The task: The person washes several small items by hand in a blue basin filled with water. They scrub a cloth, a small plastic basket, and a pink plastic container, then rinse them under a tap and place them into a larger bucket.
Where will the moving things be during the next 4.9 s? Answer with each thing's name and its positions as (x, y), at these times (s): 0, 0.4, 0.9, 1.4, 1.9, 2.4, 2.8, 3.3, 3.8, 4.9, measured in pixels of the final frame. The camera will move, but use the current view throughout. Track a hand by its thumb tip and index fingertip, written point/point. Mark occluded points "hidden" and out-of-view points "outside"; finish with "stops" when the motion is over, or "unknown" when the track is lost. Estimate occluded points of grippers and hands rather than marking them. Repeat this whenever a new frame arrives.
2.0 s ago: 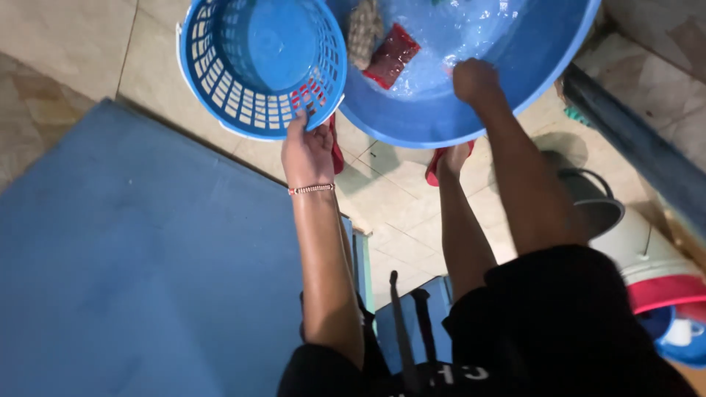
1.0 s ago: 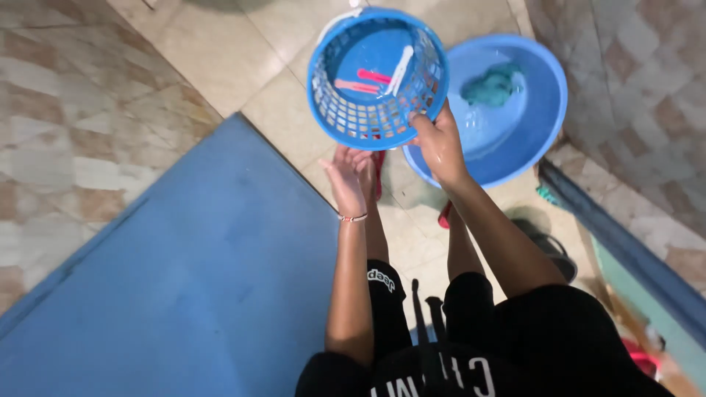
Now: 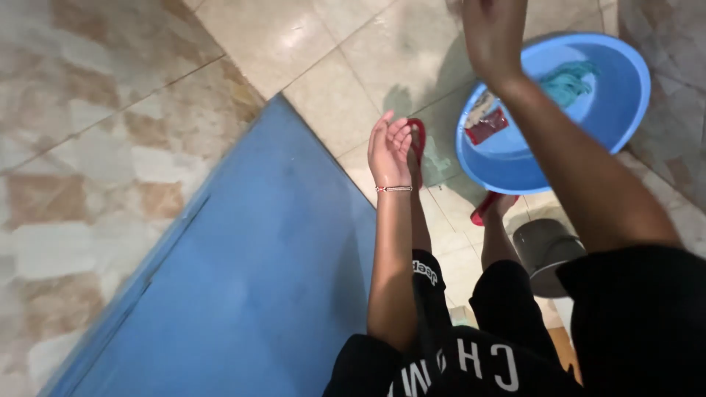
red scouring sponge: (487, 126) (487, 126) (489, 122) (504, 128) (524, 135) (533, 153) (522, 163) (447, 168) outside hidden
beige cloth: (481, 108) (481, 108) (481, 108) (481, 108) (481, 108) (481, 108) (481, 108) (481, 108) (481, 108) (464, 130)
left hand: (381, 124)/(390, 112) (475, 162)/(480, 160) (473, 160)/(478, 154) (480, 155)/(486, 150) (492, 156)/(497, 152) (483, 155)/(490, 150) (476, 159)/(481, 156) (427, 166)/(431, 161) (352, 152)/(359, 136) (468, 167)/(469, 162)

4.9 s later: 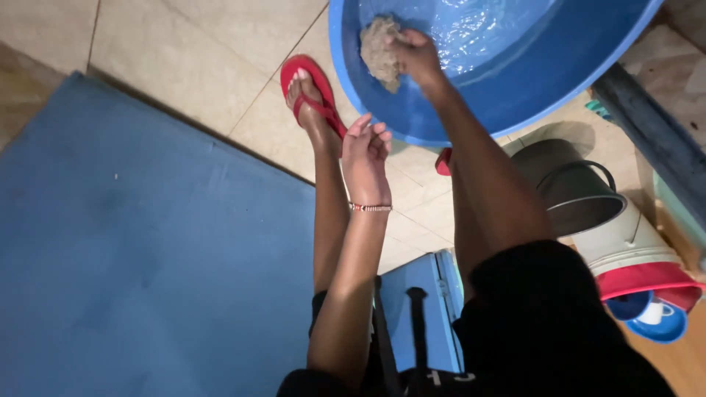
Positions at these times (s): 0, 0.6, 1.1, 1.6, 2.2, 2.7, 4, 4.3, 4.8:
beige cloth: (382, 51) (407, 31) (392, 102) (417, 108) (429, 99) (400, 16) (472, 86) (486, 120) (551, 133)
left hand: (365, 132)/(370, 119) (375, 127)/(382, 115) (395, 121)/(406, 123) (394, 118)/(406, 140) (387, 122)/(394, 121) (390, 122)/(397, 118) (483, 121)/(456, 78) (405, 94)/(434, 70) (536, 139)/(540, 93)
right hand: (393, 38)/(391, 39) (432, 49)/(432, 54) (414, 172)/(425, 181) (435, 108)/(428, 112) (468, 125)/(467, 123) (428, 56)/(445, 28) (482, 100)/(449, 81) (493, 144)/(429, 124) (501, 165)/(469, 169)

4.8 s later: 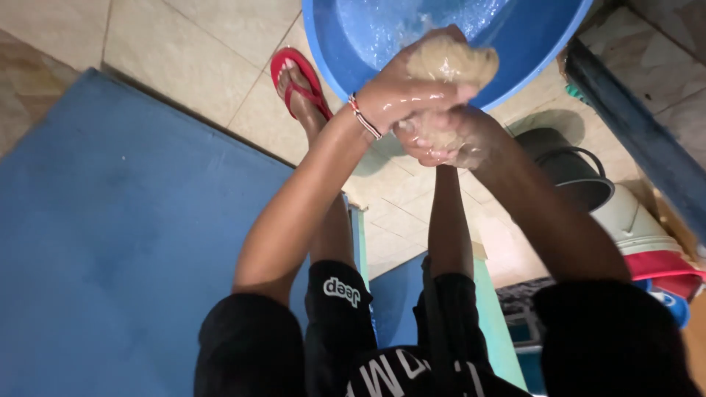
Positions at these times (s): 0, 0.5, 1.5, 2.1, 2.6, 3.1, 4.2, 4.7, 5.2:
beige cloth: (448, 77) (399, 71) (391, 105) (363, 79) hidden hidden hidden hidden hidden
teal cloth: outside outside outside outside outside outside (409, 69) outside (367, 7)
left hand: (456, 93)/(462, 56) (429, 67)/(410, 51) (364, 72)/(381, 96) (281, 105)/(298, 91) (198, 108)/(202, 88) (343, 114)/(359, 102) (357, 81)/(366, 76) (327, 81)/(339, 69) (333, 75)/(347, 64)
right hand: (433, 119)/(412, 128) (390, 84)/(393, 69) (386, 115)/(398, 108) (355, 98)/(371, 85) unknown

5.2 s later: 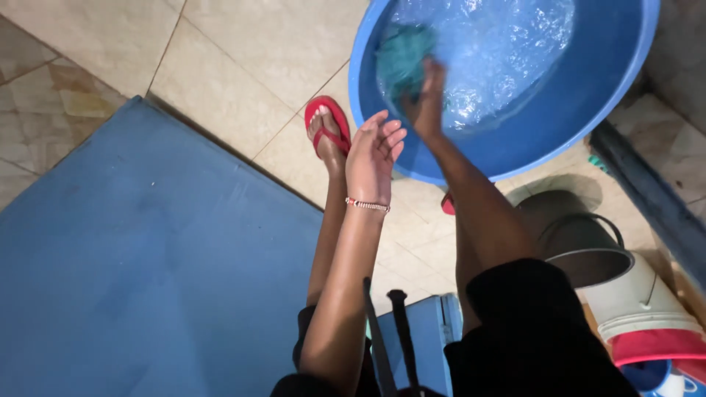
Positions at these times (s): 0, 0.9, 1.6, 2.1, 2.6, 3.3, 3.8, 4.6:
teal cloth: (404, 57) (429, 183) (444, 140) (490, 197) (513, 196) (514, 344) (488, 384) outside
left hand: (370, 126)/(384, 115) (423, 137)/(434, 140) (452, 146)/(427, 125) (437, 183)/(505, 152) (525, 202)/(525, 147) (459, 298)/(609, 234) (575, 371)/(578, 381) unknown
right hand: (411, 82)/(430, 53) (448, 224)/(435, 226) (476, 160)/(437, 140) (517, 234)/(445, 194) (455, 232)/(455, 210) outside/(509, 392) outside/(446, 378) unknown

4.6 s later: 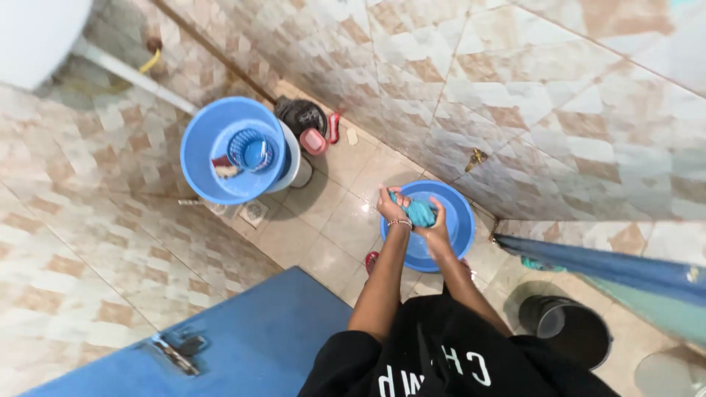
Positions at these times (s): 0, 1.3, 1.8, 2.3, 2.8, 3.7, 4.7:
teal cloth: (416, 211) (377, 191) (278, 199) (239, 183) stops
pink plastic soap dish: (313, 141) (313, 141) (313, 141) (313, 141) (313, 141) (360, 170) (363, 172)
cream soap bar: (352, 136) (352, 136) (352, 136) (352, 136) (352, 136) (352, 136) (373, 148)
left hand: (380, 185)/(396, 190) (352, 187)/(361, 187) (239, 204)/(254, 201) (249, 200)/(260, 196) (326, 194)/(333, 194) (343, 191)/(346, 192) (337, 183)/(341, 185)
right hand: (417, 222)/(434, 200) (386, 181)/(383, 184) (263, 178)/(263, 182) (277, 169)/(278, 174) (335, 161)/(337, 155) (374, 187)/(374, 186) (376, 159)/(376, 148)

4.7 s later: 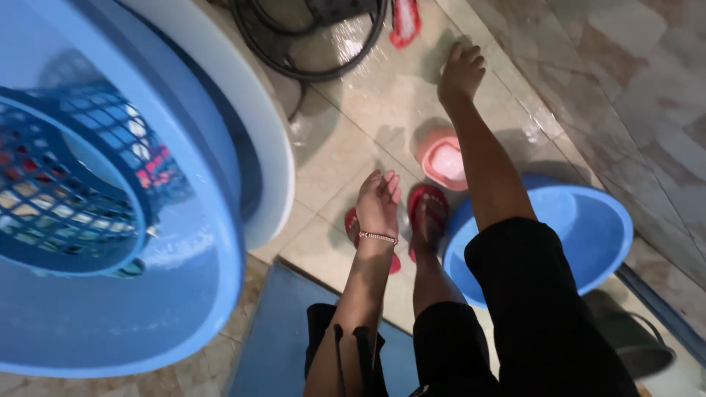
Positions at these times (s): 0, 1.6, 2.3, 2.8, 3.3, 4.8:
cream soap bar: (461, 46) (532, 210) stops
small green scouring pad: hidden hidden outside outside (355, 144) hidden
left hand: (375, 178)/(378, 169) (365, 200)/(371, 195) (345, 178)/(338, 160) (340, 196)/(333, 180) (410, 233)/(393, 223) (419, 204)/(404, 175)
right hand: (452, 68)/(462, 40) (466, 106)/(461, 104) (252, 12)/outside (252, 18)/(248, 4) (367, 169)/(363, 162) outside

